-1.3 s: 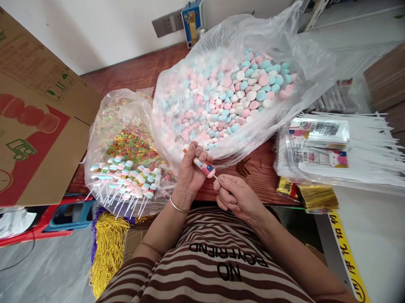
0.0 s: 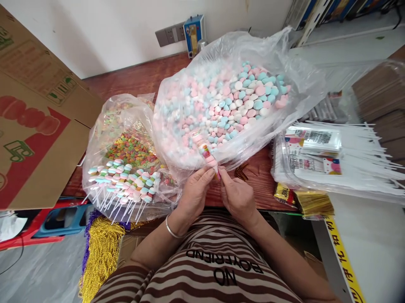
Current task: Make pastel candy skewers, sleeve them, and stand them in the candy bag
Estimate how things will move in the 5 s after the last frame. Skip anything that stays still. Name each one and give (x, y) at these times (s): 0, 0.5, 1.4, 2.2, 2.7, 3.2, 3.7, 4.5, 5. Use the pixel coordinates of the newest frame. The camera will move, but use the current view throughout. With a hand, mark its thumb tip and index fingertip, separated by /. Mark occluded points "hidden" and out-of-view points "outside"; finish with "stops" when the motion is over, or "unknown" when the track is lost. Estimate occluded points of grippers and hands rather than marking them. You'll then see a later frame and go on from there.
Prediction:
pink candy skewer in printed sleeve: (206, 153) (198, 166) (200, 161) (218, 189) (229, 175) (229, 166) (226, 162) (226, 160) (233, 156)
gold twist tie: hidden hidden hidden hidden (214, 183) (218, 183) (217, 179) (221, 173) (229, 177)
left hand: (217, 171)/(222, 167) (216, 182)/(219, 183) (209, 176)/(208, 179) (210, 193)/(215, 188) (211, 184)/(215, 182) (222, 179)/(216, 183) (219, 177)/(218, 180) (217, 174)/(224, 170) (202, 173)/(231, 191)
right hand: (222, 185)/(221, 167) (220, 188)/(213, 192) (255, 176)/(254, 174) (222, 187)/(223, 193) (218, 190)/(217, 195) (222, 186)/(222, 191) (222, 182)/(218, 181) (224, 172)/(224, 179) (237, 182)/(235, 189)

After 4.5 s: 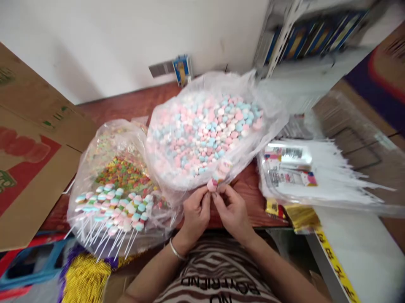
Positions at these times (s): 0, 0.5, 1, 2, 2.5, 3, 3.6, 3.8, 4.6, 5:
pink candy skewer in printed sleeve: (215, 179) (219, 178) (200, 204) hidden hidden hidden hidden hidden hidden hidden
gold twist tie: (211, 193) (216, 199) (206, 226) hidden hidden hidden hidden hidden hidden hidden
clear printed candy sleeve: hidden hidden hidden hidden hidden (277, 151) (273, 147) (232, 189) (200, 191) (199, 190)
left hand: (208, 194)/(215, 189) (192, 196)/(221, 211) unknown
right hand: (214, 192)/(215, 198) (223, 203)/(223, 211) (205, 226)/(214, 226) (162, 266)/(159, 272) (285, 157)/(282, 158) (268, 153)/(270, 152) (302, 159)/(295, 159) (248, 195)/(252, 198) (207, 195)/(211, 196) (210, 191)/(215, 197)

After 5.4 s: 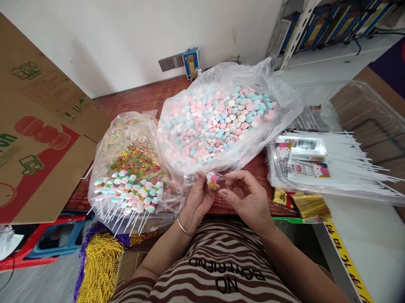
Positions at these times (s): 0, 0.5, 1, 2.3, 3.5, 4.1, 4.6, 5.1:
clear printed candy sleeve: (202, 179) (206, 178) (202, 178) (201, 182) (94, 263) (121, 204) (166, 170) (171, 169)
blue and white candy skewer: hidden hidden hidden hidden hidden (137, 167) (209, 170) (209, 180)
left hand: (202, 169)/(208, 175) (210, 175)/(207, 178) (203, 171)/(207, 177) (205, 175)/(205, 179) (82, 258)/(97, 264) (109, 199)/(118, 209) (164, 160)/(168, 170) (173, 158)/(175, 167)
right hand: (219, 189)/(225, 181) (220, 182)/(220, 185) (215, 187)/(224, 190) (214, 191)/(207, 185) (106, 208)/(109, 210) (148, 165)/(149, 167) (241, 184)/(238, 184) (241, 192)/(239, 191)

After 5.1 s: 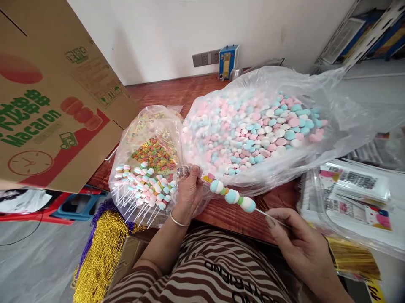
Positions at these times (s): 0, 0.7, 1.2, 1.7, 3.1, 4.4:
clear printed candy sleeve: (192, 173) (193, 176) (196, 177) (198, 178) hidden (224, 177)
blue and white candy skewer: (230, 195) (236, 195) (236, 196) (240, 197) (242, 199) (235, 191)
right hand: (269, 220)/(265, 218) (274, 224)/(265, 226) (272, 223)/(264, 227) (273, 231)/(268, 225) (275, 229)/(270, 234) (249, 217)/(247, 218)

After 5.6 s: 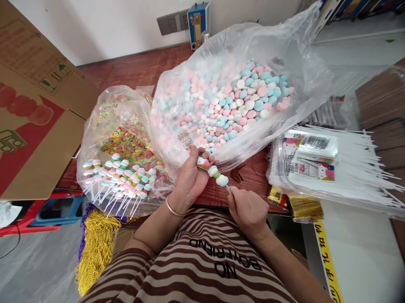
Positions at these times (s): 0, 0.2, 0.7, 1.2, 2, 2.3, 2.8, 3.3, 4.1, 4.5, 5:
clear printed candy sleeve: (192, 150) (193, 146) (196, 146) (202, 145) (186, 152) (195, 145) (198, 158) (195, 146) (200, 149) (192, 150) (179, 160)
blue and white candy skewer: (212, 171) (211, 171) (212, 170) (216, 170) (215, 172) (217, 171) (212, 172) (212, 172) (216, 169) (211, 170) (198, 176)
left hand: (196, 141)/(203, 151) (196, 140)/(205, 151) (203, 144)/(211, 155) (203, 146)/(218, 157) (214, 159)/(215, 147) (192, 160)/(198, 128) (195, 137)/(200, 142) (203, 142)/(213, 146) (217, 153)/(225, 167) (208, 168)/(197, 147) (188, 151)/(194, 163)
right hand: (226, 192)/(226, 191) (229, 188)/(226, 199) (221, 189)/(220, 187) (223, 188)/(220, 192) (226, 190)/(221, 199) (230, 192)/(222, 197) (229, 192)/(224, 185) (226, 189)/(221, 198) (226, 187)/(221, 193) (221, 188)/(218, 193) (215, 194)/(211, 190)

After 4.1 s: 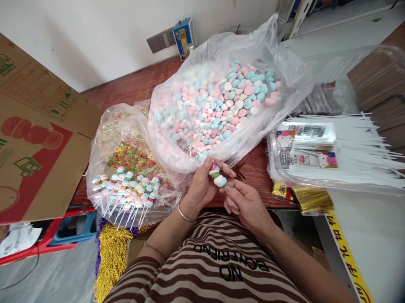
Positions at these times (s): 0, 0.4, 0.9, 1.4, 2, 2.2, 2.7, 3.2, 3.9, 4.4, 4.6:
clear printed candy sleeve: (194, 153) (187, 155) (176, 166) (178, 162) (182, 158) (179, 156) (169, 163) (179, 160) (176, 159) (189, 157) (192, 165)
blue and white candy skewer: (213, 170) (208, 172) (197, 179) (200, 176) (199, 173) (198, 170) (192, 175) (196, 174) (194, 173) (198, 167) (198, 171)
left hand: (210, 155)/(220, 167) (204, 170)/(192, 151) (184, 156)/(191, 167) (183, 157)/(198, 167) (198, 165)/(208, 172) (201, 169)/(210, 166) (171, 149)/(179, 140) (189, 147)/(194, 151) (180, 150)/(193, 155) (198, 160)/(209, 160) (186, 161)/(193, 149)
right hand: (224, 187)/(221, 194) (220, 188)/(219, 194) (215, 195)/(211, 191) (214, 187)/(213, 198) (212, 193)/(210, 198) (213, 186)/(210, 196) (213, 187)/(208, 198) (209, 193)/(207, 193) (214, 192)/(211, 198) (213, 183)/(211, 194) (213, 186)/(212, 197)

